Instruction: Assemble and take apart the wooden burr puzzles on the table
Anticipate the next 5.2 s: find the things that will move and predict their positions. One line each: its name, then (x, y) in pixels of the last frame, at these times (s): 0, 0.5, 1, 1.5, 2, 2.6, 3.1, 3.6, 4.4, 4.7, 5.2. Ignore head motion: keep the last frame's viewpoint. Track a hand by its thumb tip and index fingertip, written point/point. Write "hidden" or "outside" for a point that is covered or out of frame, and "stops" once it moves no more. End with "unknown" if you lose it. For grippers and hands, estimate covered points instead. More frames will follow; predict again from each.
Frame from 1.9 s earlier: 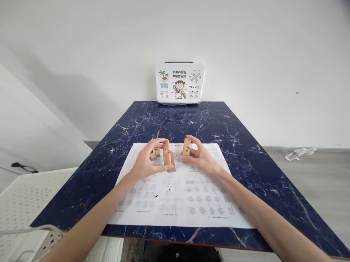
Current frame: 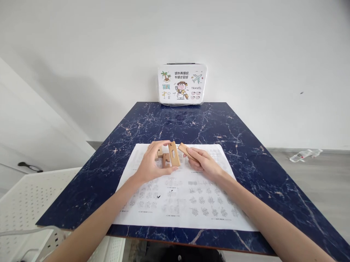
brown wooden slat with side notch: (187, 151) (185, 156) (185, 162) (186, 164) (185, 164) (184, 163) (183, 165) (178, 167) (177, 159) stops
brown slotted wooden slat: (174, 154) (176, 155) (177, 160) (176, 161) (176, 162) (176, 161) (177, 163) (179, 167) (176, 159) stops
left hand: (177, 168)/(171, 143) (178, 170)/(174, 141) (178, 178)/(179, 146) (177, 178)/(179, 147) (177, 181)/(179, 148) (178, 180)/(177, 147) (178, 184)/(180, 150) (180, 186)/(182, 153) (178, 176)/(177, 144) stops
right hand: (188, 149)/(187, 158) (186, 153)/(187, 165) (185, 158)/(188, 172) (185, 157)/(190, 173) (184, 158)/(192, 171) (183, 156)/(191, 167) (181, 158)/(189, 171) (181, 158)/(183, 170) (184, 155)/(180, 162) stops

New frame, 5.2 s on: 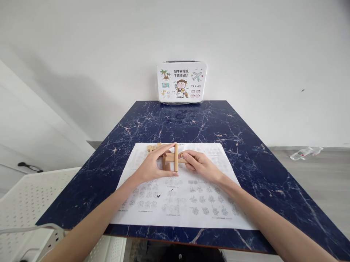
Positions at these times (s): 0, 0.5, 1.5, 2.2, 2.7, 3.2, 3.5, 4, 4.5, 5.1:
brown wooden slat with side notch: (176, 157) (175, 153) (173, 151) (168, 155) (168, 166) (168, 161) (169, 162) (169, 171) (177, 151) (219, 137)
brown slotted wooden slat: (166, 164) (166, 164) hidden (189, 149) (177, 164) (169, 164) (168, 168) (165, 175) (177, 149) (220, 137)
brown slotted wooden slat: (176, 157) (170, 154) (168, 150) (165, 163) (168, 175) (166, 174) (165, 177) (166, 183) (179, 147) (219, 137)
left hand: (178, 176)/(176, 144) (169, 148)/(167, 160) (166, 146)/(167, 154) (167, 146)/(165, 157) (175, 156)/(170, 166) (169, 150)/(172, 162) (172, 154)/(175, 162) (172, 157)/(172, 168) (155, 137)/(161, 140) (152, 140)/(154, 141)
right hand: (183, 154)/(178, 161) (182, 155)/(174, 155) (184, 160)/(184, 155) (189, 146)/(184, 152) (181, 164)/(172, 162) (178, 166)/(177, 164) (175, 172)/(176, 170) (174, 178)/(171, 182) (185, 152)/(187, 161) (194, 143)/(197, 148)

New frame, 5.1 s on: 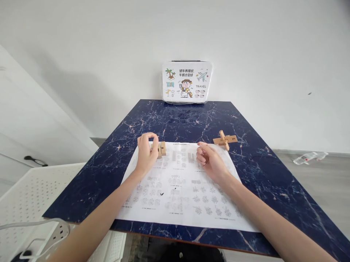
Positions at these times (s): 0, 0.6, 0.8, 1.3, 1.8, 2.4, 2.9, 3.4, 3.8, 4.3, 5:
pale notched wooden block: hidden hidden hidden (164, 157) (167, 157) (161, 149) (165, 144) (178, 149) (183, 153) (174, 145) (170, 152)
pale notched wooden block: hidden hidden (170, 156) (168, 157) (173, 159) (175, 159) (175, 159) (175, 159) (175, 159) (175, 159) (176, 163)
pale notched wooden block: (163, 148) (168, 150) (174, 155) (174, 157) (183, 157) (187, 152) (185, 149) (184, 151) (183, 154) (191, 147) hidden
left hand: (157, 138)/(158, 139) (175, 158)/(172, 144) (180, 165)/(179, 148) (173, 170)/(172, 153) (177, 171)/(174, 155) (166, 143)/(168, 146) (167, 142)/(171, 146) (178, 151)/(183, 151) (180, 153)/(179, 161) (171, 142)/(172, 148) (169, 141)/(172, 148)
right hand: (199, 143)/(201, 148) (189, 150)/(191, 155) (187, 152)/(189, 157) (179, 171)/(174, 152) (182, 165)/(181, 151) (184, 158)/(185, 146) (184, 158)/(185, 144) (185, 160)/(184, 145) (185, 162)/(181, 147) (189, 153)/(193, 142) (179, 170)/(176, 160)

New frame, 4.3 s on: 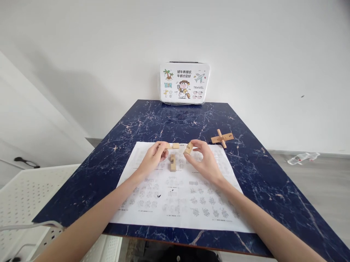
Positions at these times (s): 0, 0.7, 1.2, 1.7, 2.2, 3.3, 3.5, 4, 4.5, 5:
pale notched wooden block: (172, 146) (167, 154) (166, 148) hidden hidden hidden hidden hidden (155, 149) (155, 149)
pale notched wooden block: (173, 163) (173, 165) (173, 157) (170, 155) (171, 156) (170, 157) (172, 160) (173, 153) (174, 154) (179, 160)
pale notched wooden block: (189, 148) hidden hidden (188, 154) (183, 151) (178, 166) (177, 162) (175, 150) (180, 153) (176, 156)
left hand: (168, 143)/(170, 150) (167, 142)/(170, 149) (162, 140)/(168, 142) (163, 145)/(162, 146) (169, 158)/(172, 156) (170, 146)/(170, 149) (173, 150)/(172, 146) (176, 156)/(174, 145) (179, 162)/(177, 145) (183, 172)/(183, 151)
right hand: (186, 155)/(190, 144) (176, 171)/(173, 162) (177, 170)/(172, 159) (186, 158)/(185, 148) (182, 163)/(184, 145) (180, 182)/(173, 155) (178, 177)/(175, 151) (179, 164)/(179, 148) (184, 155)/(183, 150) (183, 155)/(186, 160)

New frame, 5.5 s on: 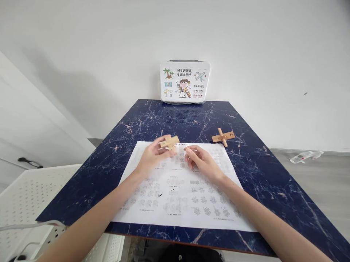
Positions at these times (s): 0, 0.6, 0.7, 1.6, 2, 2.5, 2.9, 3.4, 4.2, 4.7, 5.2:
pale notched wooden block: (155, 149) (155, 149) (155, 149) (178, 154) (180, 148) (182, 154) (180, 156) (182, 158) (182, 156) (178, 160) (178, 163)
pale notched wooden block: (171, 144) (169, 144) (170, 144) (163, 142) (168, 144) (173, 151) (174, 156) (178, 157) (178, 154) (175, 157) (175, 157)
pale notched wooden block: (170, 142) (169, 142) (168, 142) (163, 140) (168, 142) (175, 149) (175, 158) (179, 161) (176, 154) (174, 160) (174, 158)
left hand: (174, 153)/(170, 137) (174, 149)/(170, 140) (175, 150)/(171, 140) (171, 147)/(164, 136) (175, 152)/(169, 138) (180, 161)/(177, 143) (182, 167)/(181, 149) (180, 168)/(181, 152) (178, 161)/(181, 147) (180, 167)/(180, 150) (179, 171)/(181, 146)
right hand: (186, 150)/(185, 154) (178, 166)/(178, 153) (176, 171)/(175, 151) (182, 157)/(177, 153) (190, 147)/(186, 150) (185, 151)/(185, 156) (183, 153)/(185, 160) (183, 152)/(184, 159) (184, 153)/(188, 159) (178, 159)/(184, 166) (184, 153)/(182, 151)

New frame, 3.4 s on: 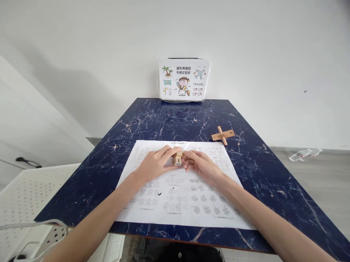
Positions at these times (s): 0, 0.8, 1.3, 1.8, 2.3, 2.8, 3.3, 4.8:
pale notched wooden block: (181, 156) (182, 155) (178, 159) (177, 161) (178, 166) (178, 162) (198, 142) (209, 131)
pale notched wooden block: (177, 156) (178, 153) (175, 155) (175, 156) (175, 160) (177, 157) (197, 141) (209, 130)
pale notched wooden block: (178, 159) (176, 153) (174, 159) (173, 157) (173, 161) (176, 160) (198, 141) (208, 131)
left hand: (180, 167)/(180, 150) (177, 159)/(181, 146) (180, 166)/(179, 148) (179, 169)/(180, 145) (178, 175)/(183, 149) (179, 172)/(181, 145) (179, 161)/(177, 147) (176, 163)/(178, 162)
right hand: (183, 151)/(183, 158) (183, 151)/(187, 158) (178, 157)/(183, 164) (184, 151)/(181, 150) (180, 158)/(178, 161) (184, 151)/(189, 164) (202, 146)/(205, 146) (187, 148)/(187, 154)

